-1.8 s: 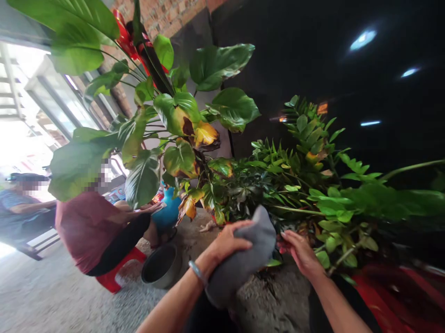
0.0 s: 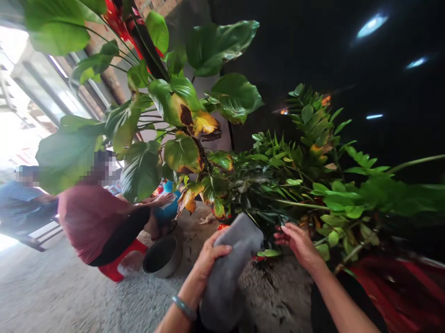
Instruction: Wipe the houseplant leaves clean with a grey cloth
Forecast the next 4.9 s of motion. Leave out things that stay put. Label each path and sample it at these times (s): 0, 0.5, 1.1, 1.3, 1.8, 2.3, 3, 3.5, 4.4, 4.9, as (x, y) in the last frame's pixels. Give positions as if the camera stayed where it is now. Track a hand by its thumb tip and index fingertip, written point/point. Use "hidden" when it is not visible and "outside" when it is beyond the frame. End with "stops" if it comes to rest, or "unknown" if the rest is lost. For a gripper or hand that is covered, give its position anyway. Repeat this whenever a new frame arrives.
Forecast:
grey cloth: (228, 266) (251, 275) (236, 222) (250, 246) (248, 243) (250, 229) (247, 260) (224, 240) (241, 274) (242, 253)
left hand: (231, 247)/(232, 228) (248, 267)/(252, 245) (239, 216)/(230, 195) (255, 235)/(253, 215) (255, 227)/(252, 208) (251, 217)/(249, 201) (249, 242)/(250, 226) (222, 224)/(220, 205) (244, 255)/(245, 242) (244, 239)/(244, 222)
right hand: (278, 227)/(282, 229) (278, 227)/(283, 231) (276, 227)/(282, 231) (277, 227)/(283, 231) (277, 227)/(283, 231) (276, 229)/(281, 232) (270, 230)/(270, 230) (265, 234)/(272, 237) (258, 226)/(263, 231) (259, 234)/(266, 236)

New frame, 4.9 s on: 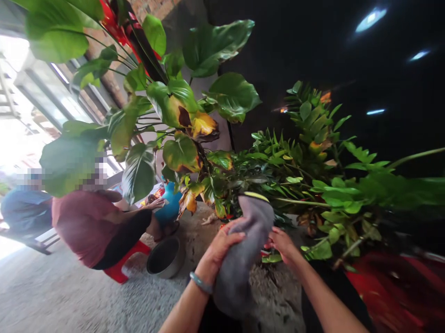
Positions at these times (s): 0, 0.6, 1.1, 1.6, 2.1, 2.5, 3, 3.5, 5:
grey cloth: (243, 252) (248, 269) (232, 272) (235, 260) (235, 253) (217, 231) (215, 225) (237, 234) (244, 277)
left hand: (245, 237)/(245, 221) (252, 251)/(256, 236) (232, 241)/(234, 230) (236, 234)/(237, 223) (235, 230)/(234, 221) (215, 212)/(212, 202) (210, 208)/(208, 196) (231, 221)/(232, 204) (244, 259)/(245, 245)
right hand: (261, 232)/(267, 234) (268, 231)/(274, 234) (267, 227)/(274, 229) (268, 227)/(274, 228) (268, 226)/(274, 228) (268, 225)/(274, 228) (269, 225)/(275, 228) (269, 227)/(276, 230) (266, 239)/(272, 259)

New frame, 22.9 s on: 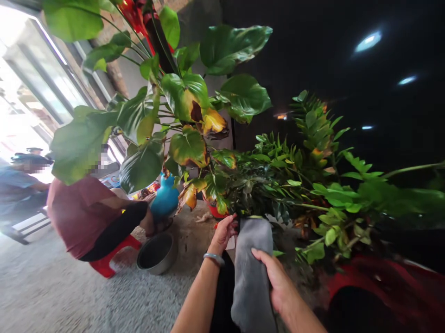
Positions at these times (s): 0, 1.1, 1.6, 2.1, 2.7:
grey cloth: (252, 274) (255, 250) (243, 234) (247, 218) (258, 258)
right hand: (247, 248)/(250, 252) (252, 233)/(253, 236) (237, 224)/(238, 223) (243, 213)/(244, 213) (255, 249)/(252, 245)

